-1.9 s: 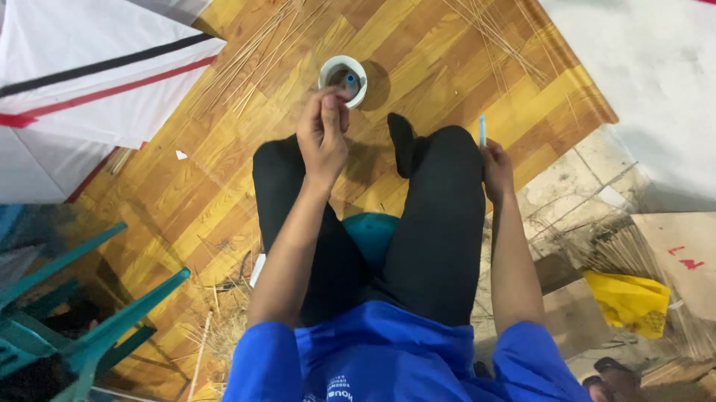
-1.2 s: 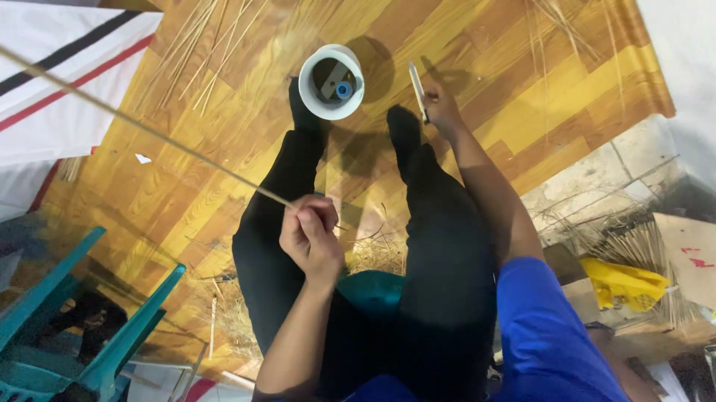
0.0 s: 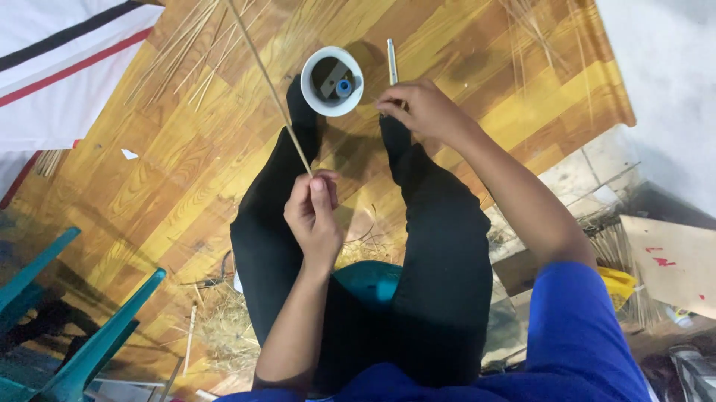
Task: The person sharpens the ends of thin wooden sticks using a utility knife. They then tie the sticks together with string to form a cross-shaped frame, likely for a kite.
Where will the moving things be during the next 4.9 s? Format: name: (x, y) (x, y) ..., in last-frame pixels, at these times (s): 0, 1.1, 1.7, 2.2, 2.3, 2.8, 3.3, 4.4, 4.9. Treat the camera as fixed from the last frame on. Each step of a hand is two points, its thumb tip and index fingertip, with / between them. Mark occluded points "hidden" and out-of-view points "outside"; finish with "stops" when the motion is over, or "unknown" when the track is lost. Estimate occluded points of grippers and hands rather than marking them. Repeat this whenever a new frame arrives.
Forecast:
thin bamboo stick: (270, 87) (212, 136) (216, 125) (245, 121) (247, 123) (248, 124) (265, 127) (277, 161) (337, 244)
left hand: (318, 179)/(340, 178) (271, 196)/(290, 186) (258, 195)/(277, 193) (263, 194)/(284, 194) (263, 193)/(284, 194) (270, 194)/(290, 192) (283, 198)/(301, 197) (256, 250)/(283, 225) (250, 342)/(265, 310)
right hand: (378, 107)/(376, 111) (414, 98)/(390, 91) (343, 86)/(342, 83) (349, 95)/(342, 86) (346, 87)/(343, 81) (343, 95)/(346, 95) (360, 85)/(362, 82) (343, 149)/(348, 143) outside

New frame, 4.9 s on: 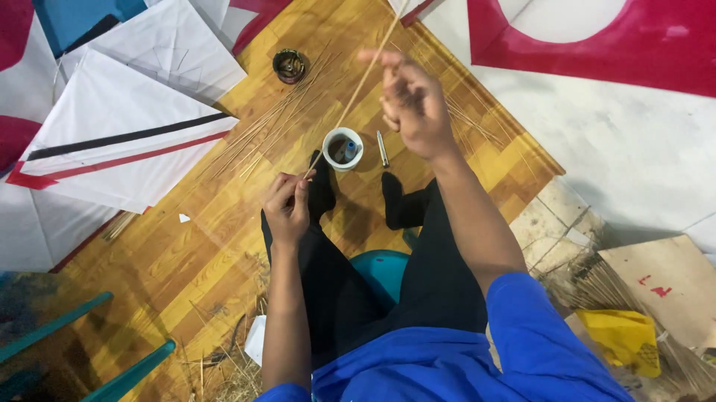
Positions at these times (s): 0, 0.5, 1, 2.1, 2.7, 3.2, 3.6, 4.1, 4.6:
thin bamboo stick: (358, 89) (391, 129) (368, 150) (393, 214) (310, 163) (278, 169) (227, 186) (256, 168) (220, 58)
thin bamboo stick: hidden hidden hidden hidden hidden hidden hidden (437, 101) (443, 44)
left hand: (305, 180)/(312, 175) (369, 171)/(378, 148) (334, 203)/(349, 187) (373, 228)/(381, 214) (308, 178)/(305, 177) (288, 176)/(290, 187) (250, 196)/(238, 205) (265, 180)/(276, 190) (255, 125)/(243, 99)
right hand: (396, 86)/(365, 59) (388, 145)/(366, 135) (457, 206)/(454, 188) (437, 190)/(426, 185) (478, 157)/(472, 157) (467, 148)/(468, 148) (454, 135)/(453, 134) (451, 109)/(448, 110) (481, 79)/(475, 72)

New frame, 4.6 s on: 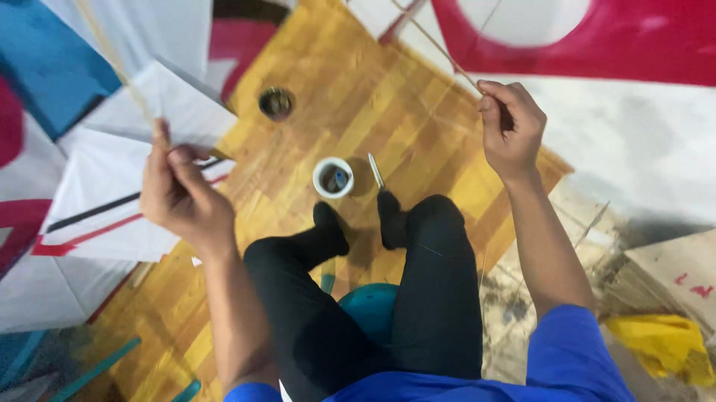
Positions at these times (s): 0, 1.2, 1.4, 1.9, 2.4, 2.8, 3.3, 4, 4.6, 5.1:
thin bamboo stick: (125, 80) outside outside outside hidden outside (302, 353) outside outside outside
thin bamboo stick: (442, 50) outside outside outside outside outside hidden hidden hidden outside
left hand: (176, 154)/(160, 125) outside outside outside outside outside unknown
right hand: (488, 98)/(482, 88) outside outside outside outside outside (338, 312)/(323, 298) (336, 355)/(323, 320) (355, 348)/(346, 283) outside

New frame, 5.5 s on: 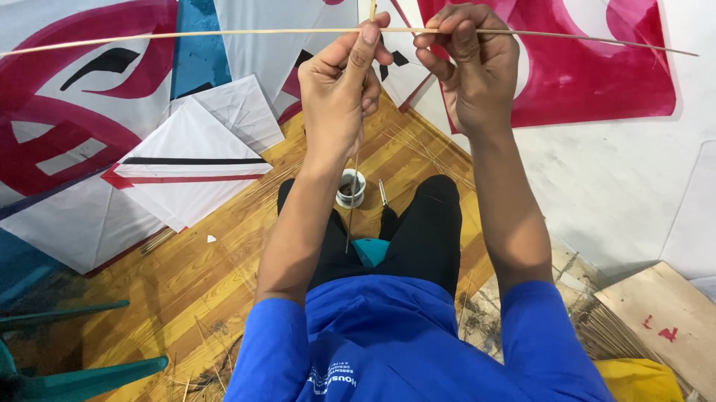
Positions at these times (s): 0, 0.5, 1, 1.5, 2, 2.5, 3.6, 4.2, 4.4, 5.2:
thin bamboo stick: (367, 30) (370, 35) (371, 40) (372, 35) (368, 38) (366, 38) (359, 28) (360, 25) (354, 23) (108, 26)
left hand: (370, 32)/(392, 34) (369, 34)/(394, 34) (371, 38)/(394, 40) (373, 33)/(395, 26) (369, 35)/(392, 29) (366, 32)/(389, 30) (361, 22)/(380, 21) (363, 17)/(381, 31) (360, 17)/(376, 47) (354, 22)/(379, 39)
right hand: (458, 25)/(442, 26) (454, 37)/(443, 37) (460, 45)/(445, 43) (462, 33)/(447, 35) (453, 34)/(439, 36) (444, 37)/(430, 38) (449, 35)/(433, 28) (363, 127)/(349, 113) (354, 145)/(344, 145) (356, 137)/(345, 137)

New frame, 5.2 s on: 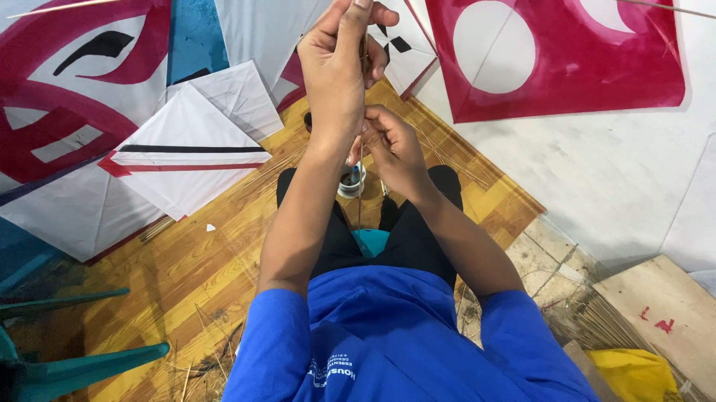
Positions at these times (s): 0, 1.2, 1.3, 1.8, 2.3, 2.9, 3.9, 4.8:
thin bamboo stick: (362, 123) (360, 123) (360, 123) (360, 122) (360, 122) (361, 121) (361, 122) (372, 112)
thin bamboo stick: (95, 2) (157, 3) (190, 1) (433, 1) outside outside outside hidden
left hand: (360, 1)/(386, 20) (360, 1)/(377, 2) (360, 2)/(377, 1) (356, 1)/(374, 0) (354, 3)/outside (356, 4)/outside (357, 1)/outside (369, 34)/(373, 0)
right hand: (359, 125)/(347, 125) (356, 127)/(345, 127) (356, 127)/(344, 126) (355, 128)/(344, 126) (355, 129)/(344, 127) (357, 128)/(345, 126) (356, 127)/(345, 127) (370, 94)/(356, 92)

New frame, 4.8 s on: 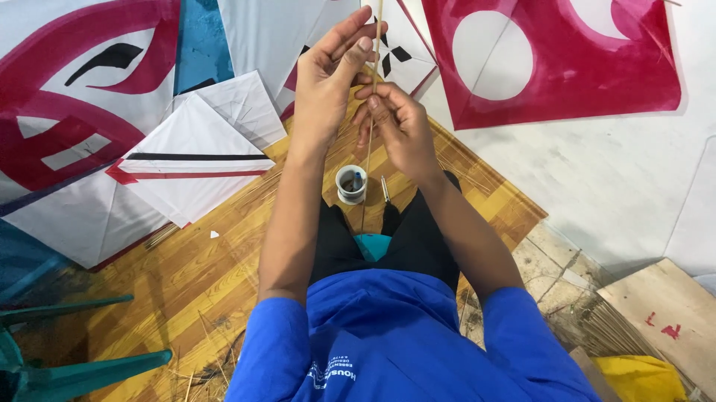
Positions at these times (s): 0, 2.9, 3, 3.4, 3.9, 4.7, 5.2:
thin bamboo stick: (371, 117) (380, 122) (378, 122) (376, 127) (374, 136) (371, 140) (371, 142)
thin bamboo stick: hidden hidden hidden (546, 21) (378, 19) (376, 32) (376, 37)
right hand: (369, 100)/(356, 98) (376, 100)/(362, 99) (374, 103)/(360, 99) (402, 28)/(401, 14) (402, 22)/(390, 30) (395, 29)/(385, 42) (393, 35)/(384, 41)

